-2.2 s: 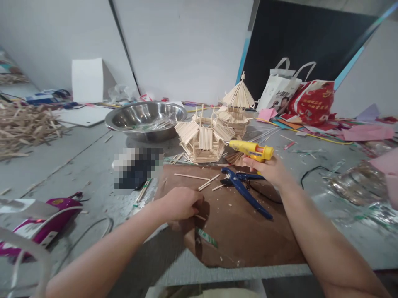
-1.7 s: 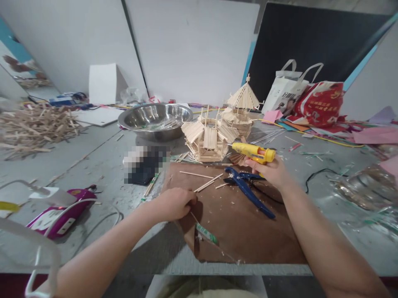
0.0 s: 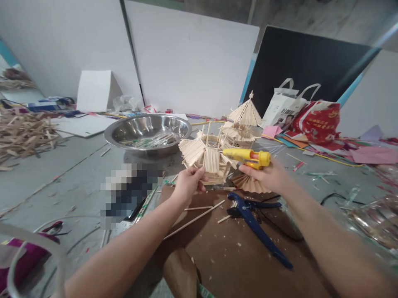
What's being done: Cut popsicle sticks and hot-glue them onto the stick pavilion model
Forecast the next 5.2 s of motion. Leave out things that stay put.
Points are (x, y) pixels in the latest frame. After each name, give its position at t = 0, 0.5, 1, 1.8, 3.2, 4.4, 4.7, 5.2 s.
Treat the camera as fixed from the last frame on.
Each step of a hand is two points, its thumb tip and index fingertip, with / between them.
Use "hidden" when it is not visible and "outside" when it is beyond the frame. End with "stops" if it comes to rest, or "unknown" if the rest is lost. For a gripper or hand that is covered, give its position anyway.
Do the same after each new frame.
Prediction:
yellow hot glue gun: (249, 157) (232, 149) (233, 148) (228, 147) (229, 157) (230, 149) stops
right hand: (241, 169)/(240, 163) (225, 160)/(227, 159) (226, 159)/(226, 156) (222, 158)/(226, 156) (223, 169)/(225, 165) (223, 160)/(227, 160) stops

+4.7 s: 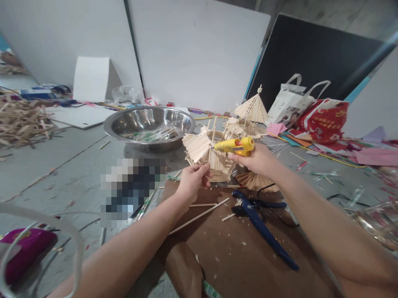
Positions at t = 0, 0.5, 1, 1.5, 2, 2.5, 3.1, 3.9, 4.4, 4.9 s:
yellow hot glue gun: (238, 146) (237, 146) (237, 146) (236, 145) (237, 145) (260, 146) (297, 160) (294, 161) stops
long wooden stick: (199, 216) (199, 216) (199, 216) (199, 216) (199, 216) (199, 216) (199, 216) (200, 208) (199, 207) (199, 218)
left hand: (212, 163)/(209, 172) (212, 164)/(209, 171) (212, 164)/(209, 171) (211, 164)/(209, 171) (211, 164)/(209, 171) (208, 170)/(209, 175) (202, 205)/(201, 210) (198, 208)/(201, 212) (199, 206)/(201, 212) (199, 201)/(198, 201)
right hand: (230, 157)/(233, 158) (229, 158)/(232, 157) (229, 156)/(233, 155) (229, 155)/(232, 154) (229, 155)/(232, 154) (250, 157)/(252, 161) (281, 168)/(278, 167) (279, 170)/(275, 171) (276, 170)/(272, 170) (275, 171)/(271, 170)

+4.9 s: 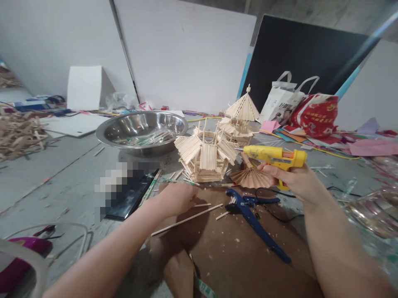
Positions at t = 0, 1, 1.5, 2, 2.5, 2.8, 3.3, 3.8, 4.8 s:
short wooden stick: (222, 215) (222, 215) (223, 215) (211, 190) (200, 165) (199, 163) (204, 166) (221, 165) (218, 163)
left hand: (192, 202)/(193, 202) (190, 208)/(191, 209) (217, 213)/(215, 210) (209, 211)/(206, 218) (200, 175)/(200, 171) (201, 170)/(199, 171) (208, 176)/(204, 177) (224, 173)/(223, 176) (220, 172)/(221, 174)

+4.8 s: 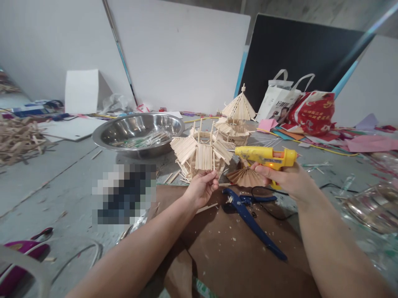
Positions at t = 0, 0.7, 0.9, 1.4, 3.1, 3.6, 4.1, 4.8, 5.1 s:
short wooden stick: (214, 163) (214, 162) (214, 162) (214, 163) (203, 201) (197, 212) stops
left hand: (216, 172)/(216, 174) (217, 171)/(217, 174) (217, 171)/(216, 173) (215, 175)/(215, 174) (196, 211)/(194, 215) (184, 213)/(185, 215) unknown

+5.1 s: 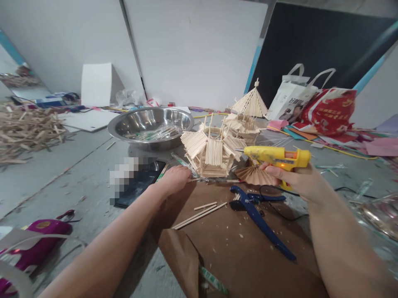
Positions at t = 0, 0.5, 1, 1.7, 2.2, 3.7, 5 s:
yellow hot glue gun: (279, 157) (264, 159) (257, 160) (269, 154) (267, 155) (264, 159) (263, 171)
short wooden stick: hidden (220, 176) (233, 185) (223, 161) (222, 159) (208, 204) (208, 204)
brown paper sheet: (238, 243) (238, 243) (238, 243) (238, 243) (238, 243) (238, 243) (245, 271)
left hand: (189, 179)/(187, 180) (214, 183)/(209, 190) (233, 192)/(226, 200) (230, 169)/(227, 174) (229, 167)/(223, 172) (193, 198)/(198, 192) (206, 225)/(196, 204)
right hand: (266, 169)/(263, 167) (249, 172)/(249, 163) (240, 174)/(243, 168) (249, 165)/(253, 159) (249, 167)/(253, 161) (248, 171)/(250, 167) (247, 183)/(249, 179)

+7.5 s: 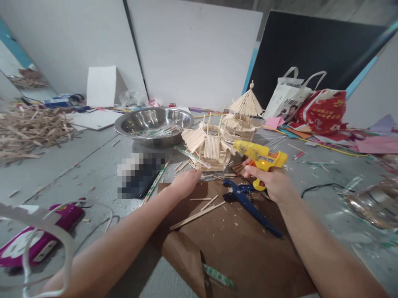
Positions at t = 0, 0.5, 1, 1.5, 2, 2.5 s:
short wooden stick: hidden hidden hidden (231, 176) (239, 172) (226, 157)
left hand: (195, 179)/(198, 180) (188, 173)/(189, 176) (190, 179)/(193, 181) (228, 182)/(222, 183) (239, 180)/(236, 179) (227, 164)/(227, 172)
right hand: (246, 167)/(249, 164) (246, 167)/(247, 165) (249, 165)/(251, 163) (241, 168)/(243, 161) (246, 163)/(250, 156) (250, 159)/(253, 154)

